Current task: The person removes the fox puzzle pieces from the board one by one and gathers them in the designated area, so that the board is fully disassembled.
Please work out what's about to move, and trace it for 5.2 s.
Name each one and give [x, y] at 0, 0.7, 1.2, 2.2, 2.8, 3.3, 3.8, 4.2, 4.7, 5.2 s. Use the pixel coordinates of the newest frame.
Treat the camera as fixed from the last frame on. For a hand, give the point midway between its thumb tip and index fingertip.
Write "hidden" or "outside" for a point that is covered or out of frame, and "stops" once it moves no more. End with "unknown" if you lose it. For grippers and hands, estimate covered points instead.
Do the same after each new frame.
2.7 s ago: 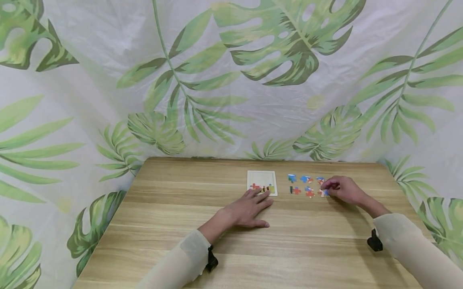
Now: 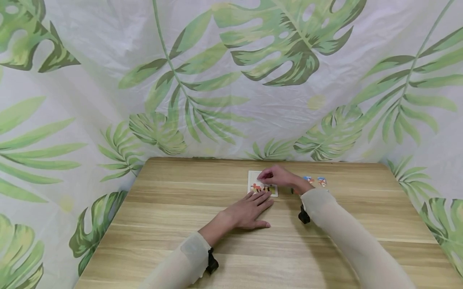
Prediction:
orange and pale yellow corner puzzle piece: [255, 189] [256, 188] [256, 188] [254, 187] [259, 182] [265, 182] [275, 187] [286, 189] [293, 196] [297, 201]
right hand: [251, 180] [249, 182] [248, 183] [247, 182] [251, 177] [258, 177] [268, 180] [276, 184] [285, 190] [288, 195]

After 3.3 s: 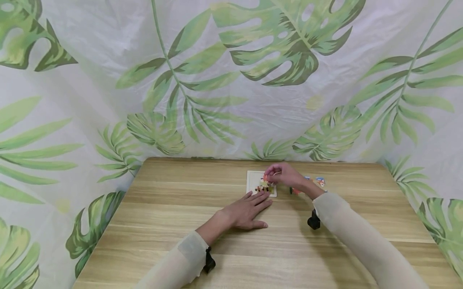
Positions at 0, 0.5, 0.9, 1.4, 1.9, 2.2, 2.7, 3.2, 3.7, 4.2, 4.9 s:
orange and pale yellow corner puzzle piece: [264, 182] [273, 187] [285, 189] [292, 197] [296, 201] [296, 203] stops
right hand: [257, 177] [267, 180] [275, 184] [283, 191] [287, 195] [287, 197] [288, 199] [288, 199] [287, 195] [276, 188] [260, 181]

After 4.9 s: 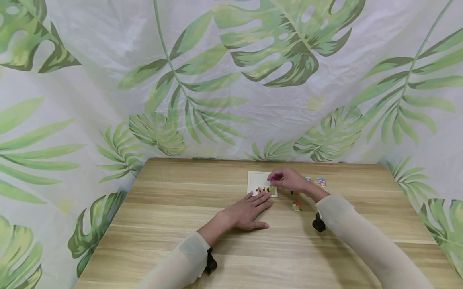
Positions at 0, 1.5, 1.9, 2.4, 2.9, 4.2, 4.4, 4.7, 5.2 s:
puzzle piece with dark fox legs: [263, 189] [262, 190] [262, 191] [262, 189] [263, 190] [264, 184] [265, 184] [269, 184] [275, 189]
right hand: [261, 181] [252, 186] [252, 186] [252, 185] [252, 185] [254, 179] [256, 178] [260, 179] [268, 182]

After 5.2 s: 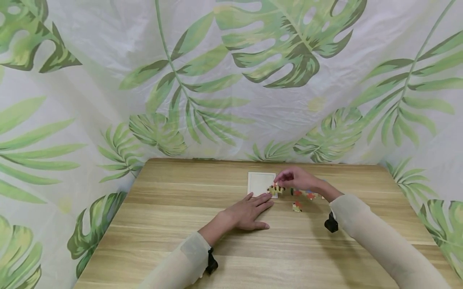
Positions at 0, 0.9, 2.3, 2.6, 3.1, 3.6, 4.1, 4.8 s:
puzzle piece with dark fox legs: [276, 189] [298, 199] [313, 208] stops
right hand: [268, 183] [287, 194] [302, 205] [303, 204] [303, 200] [288, 194] [276, 189] [266, 186]

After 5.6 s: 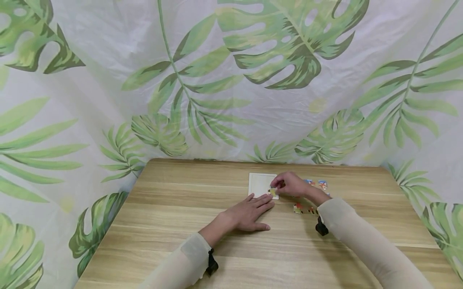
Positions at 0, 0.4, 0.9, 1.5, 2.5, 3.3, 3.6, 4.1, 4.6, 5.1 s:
yellow-green corner puzzle piece: [273, 192] [273, 192] [272, 192] [273, 192] [273, 191] [287, 193] [297, 195] [314, 200] [325, 207] [330, 209]
right hand: [264, 189] [264, 189] [265, 189] [265, 189] [264, 187] [279, 188] [289, 191] [305, 196] [315, 201] [320, 204]

